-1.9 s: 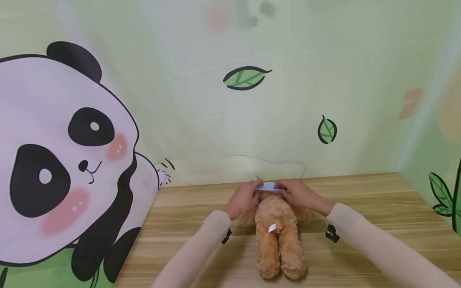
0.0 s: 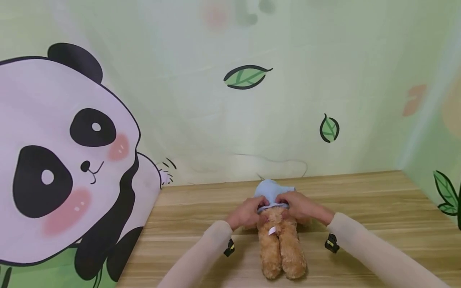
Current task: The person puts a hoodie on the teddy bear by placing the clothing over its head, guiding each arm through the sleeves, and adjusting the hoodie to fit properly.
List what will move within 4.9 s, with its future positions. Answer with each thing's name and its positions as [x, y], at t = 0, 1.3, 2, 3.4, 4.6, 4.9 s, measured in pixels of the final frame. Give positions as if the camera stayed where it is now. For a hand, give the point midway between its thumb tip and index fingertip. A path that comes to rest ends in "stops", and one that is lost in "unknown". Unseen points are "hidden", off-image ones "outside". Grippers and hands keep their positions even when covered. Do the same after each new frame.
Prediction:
small light blue hoodie: [272, 194] [274, 201] [274, 200] [276, 202] stops
left hand: [263, 207] [265, 218] [264, 216] [264, 214] [265, 220] [261, 209]
right hand: [274, 205] [278, 215] [277, 215] [275, 215] [284, 220] [285, 203]

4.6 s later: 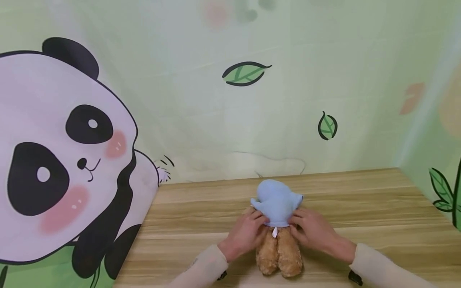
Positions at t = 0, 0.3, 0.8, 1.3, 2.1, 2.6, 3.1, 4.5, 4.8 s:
left hand: [263, 217] [259, 206] [262, 184] [263, 185] stops
right hand: [282, 217] [284, 200] [277, 181] [274, 180] [273, 182] stops

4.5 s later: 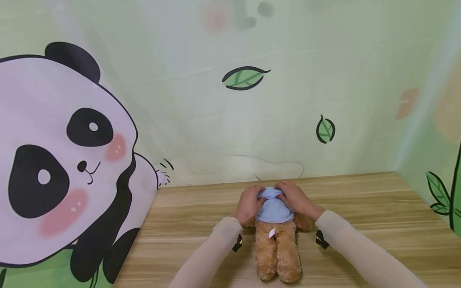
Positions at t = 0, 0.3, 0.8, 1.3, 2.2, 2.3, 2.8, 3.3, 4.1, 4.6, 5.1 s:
left hand: [260, 190] [262, 190] [261, 191] [260, 192] [264, 197] [264, 197] [259, 195] [261, 214] [261, 216] [264, 217] [264, 226]
right hand: [270, 187] [270, 188] [269, 188] [269, 191] [275, 193] [275, 193] [281, 194] [281, 214] [276, 214] [278, 213] [285, 224]

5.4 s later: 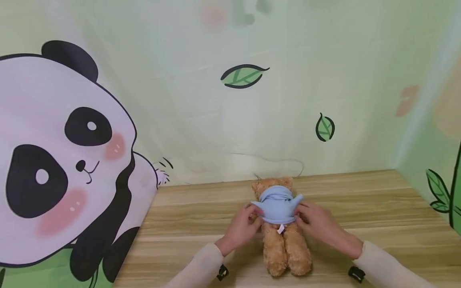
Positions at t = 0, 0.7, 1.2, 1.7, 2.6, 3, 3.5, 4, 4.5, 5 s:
brown teddy bear: [281, 225] [281, 225] [279, 222] [273, 217] stops
small light blue hoodie: [277, 206] [276, 204] [274, 200] [276, 193] [275, 195] [274, 195] [273, 195] [271, 193] [277, 194] [277, 195]
left hand: [257, 210] [258, 205] [257, 201] [257, 201] [254, 207] [253, 211] [250, 201] [263, 200] [268, 200] [270, 201]
right hand: [287, 210] [276, 204] [278, 201] [276, 196] [281, 198] [283, 194] [289, 197] [275, 197] [289, 189] [284, 198]

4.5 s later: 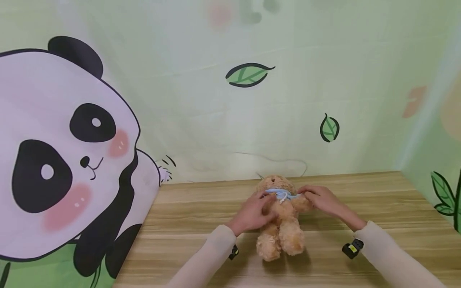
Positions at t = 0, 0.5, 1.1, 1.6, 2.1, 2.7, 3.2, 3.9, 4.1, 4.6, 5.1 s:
right hand: [292, 189] [286, 198] [282, 202] [280, 203] [282, 202] [283, 203] [284, 204] [284, 201] stops

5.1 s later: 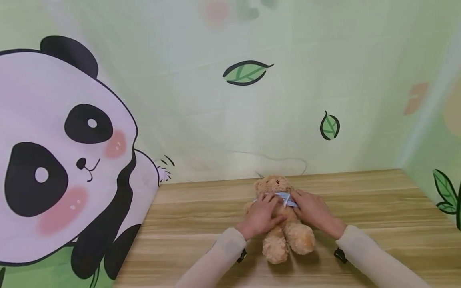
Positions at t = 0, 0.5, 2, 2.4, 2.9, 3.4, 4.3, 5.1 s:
right hand: [285, 199] [283, 196] [299, 198] [294, 196] [294, 195] [297, 195] stops

